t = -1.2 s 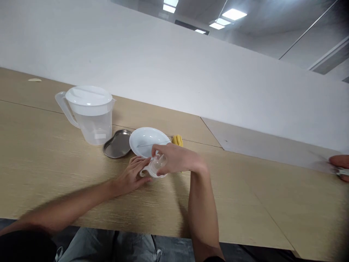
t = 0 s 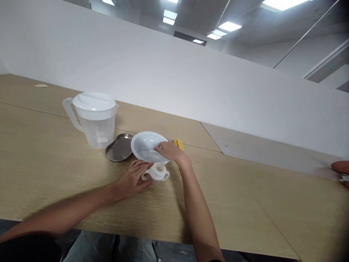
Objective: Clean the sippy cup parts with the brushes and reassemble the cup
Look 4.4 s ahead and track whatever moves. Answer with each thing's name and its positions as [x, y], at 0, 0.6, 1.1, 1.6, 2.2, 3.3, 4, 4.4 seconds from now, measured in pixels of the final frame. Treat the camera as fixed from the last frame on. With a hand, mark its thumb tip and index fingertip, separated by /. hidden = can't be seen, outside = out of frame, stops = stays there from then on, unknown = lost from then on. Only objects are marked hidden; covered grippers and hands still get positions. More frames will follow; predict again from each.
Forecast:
clear plastic cup cap: [154, 152] [145, 148] [145, 148] [145, 148] hidden hidden hidden hidden
white screw collar ring: [159, 169] hidden hidden [160, 167] [169, 139] [160, 139] [156, 137] [148, 146]
clear silicone nipple: [160, 166] hidden hidden [162, 160] [177, 135] [165, 136] [174, 131] [163, 146]
left hand: [153, 182]/[155, 164] [152, 182]/[154, 165] [151, 180]/[154, 164] [152, 180]/[154, 163] [159, 151]/[163, 143] [165, 149]/[162, 128] [160, 147]/[161, 133] [148, 149]/[148, 145]
right hand: [154, 148]/[159, 154] [151, 168]/[150, 159] [152, 172]/[145, 158] [169, 159]/[164, 164] [184, 134]/[178, 131] [168, 135]/[166, 135] [174, 129]/[171, 127] [167, 145]/[163, 142]

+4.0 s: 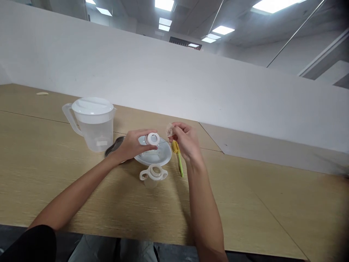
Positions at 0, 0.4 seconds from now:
white screw collar ring: [153, 138] [147, 148]
clear silicone nipple: [171, 132] [161, 147]
left hand: [157, 147]/[158, 134] [146, 151]/[147, 146]
right hand: [170, 129]/[167, 128] [166, 146]/[162, 143]

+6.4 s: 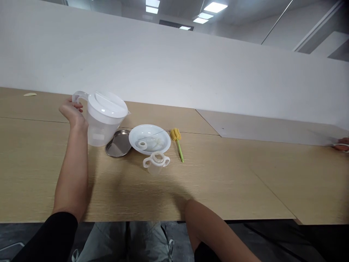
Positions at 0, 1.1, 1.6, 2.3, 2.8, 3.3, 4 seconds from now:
small straw with white weighted tip: hidden hidden hidden hidden hidden [161, 110] [164, 121]
clear pitcher with white lid: [105, 118] [92, 119] stops
yellow sponge brush with green handle: [177, 142] [177, 142] [177, 142] [182, 139] [172, 130] [173, 130] [169, 131]
left hand: [79, 104]/[74, 101] [67, 107]/[64, 113] unknown

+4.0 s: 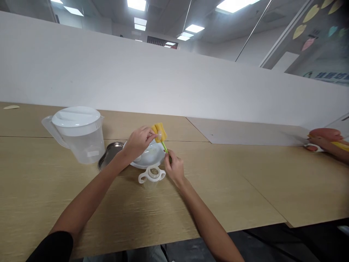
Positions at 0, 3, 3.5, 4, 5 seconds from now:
clear plastic cup cap: [139, 154] [139, 154] [147, 148] [147, 140] [136, 117]
small straw with white weighted tip: [158, 135] [111, 159] stops
yellow sponge brush with green handle: [163, 143] hidden hidden hidden [145, 126]
left hand: [156, 134]/[154, 137] [116, 150]/[117, 147] [151, 152]/[145, 146] [148, 141]/[150, 131] [139, 121]/[136, 111]

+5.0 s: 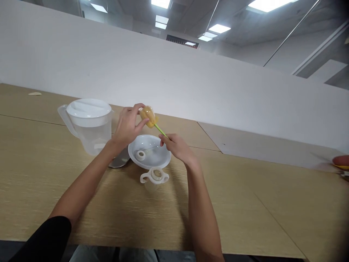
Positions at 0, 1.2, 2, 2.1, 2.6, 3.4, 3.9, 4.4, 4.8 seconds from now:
clear plastic cup cap: [147, 115] hidden hidden hidden [124, 146] stops
clear silicone nipple: [151, 154] [151, 154] [151, 154] [151, 154] [150, 139] [148, 110] [136, 121] [130, 135] [127, 144]
yellow sponge brush with green handle: [156, 125] [175, 122] [175, 121] [176, 122] [176, 123] [166, 127] [160, 130] [172, 126] [173, 125]
left hand: [149, 119]/[147, 109] [124, 147]/[127, 140] [127, 144]/[130, 139] [127, 143]/[129, 137] [151, 153]/[152, 155] [146, 116]/[146, 115] [140, 125]/[143, 118] [125, 156]/[128, 153] [138, 152]/[139, 150]
right hand: [159, 134]/[162, 147] [179, 133]/[176, 144] [179, 134]/[177, 144] [179, 134]/[177, 144] [179, 135]/[177, 146] [172, 138]/[171, 149] [167, 139]/[169, 152] [177, 137]/[176, 147] [177, 136]/[176, 147]

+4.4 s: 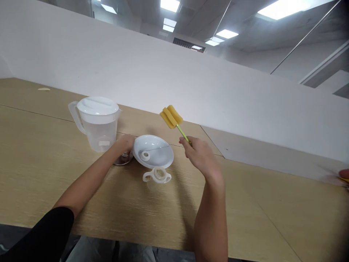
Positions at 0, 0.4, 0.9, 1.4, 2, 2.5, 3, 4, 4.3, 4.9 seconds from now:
white screw collar ring: [146, 155] [146, 155] [155, 127] [147, 115] [125, 150] stops
clear silicone nipple: [137, 133] [133, 142] [127, 153] [127, 153] hidden hidden hidden hidden hidden hidden
yellow sponge brush with green handle: [178, 126] [178, 125] [172, 126] [168, 122] [180, 119] [180, 121] [182, 141] [176, 155] stops
left hand: [128, 153]/[132, 150] [141, 150]/[142, 148] [153, 131]/[153, 130] [147, 120]/[148, 109] [125, 152]/[127, 147] [125, 155]/[130, 149] [159, 183]/[165, 164] [130, 143]/[129, 142] [126, 143]/[127, 145] [162, 176]/[158, 167]
right hand: [182, 137]/[181, 147] [182, 136]/[180, 147] [177, 137]/[176, 149] [176, 133]/[174, 143] [183, 131]/[179, 140] [183, 133]/[180, 141] [181, 147]/[182, 148] [173, 163]/[174, 162] [178, 147]/[177, 145] [175, 158]/[177, 158]

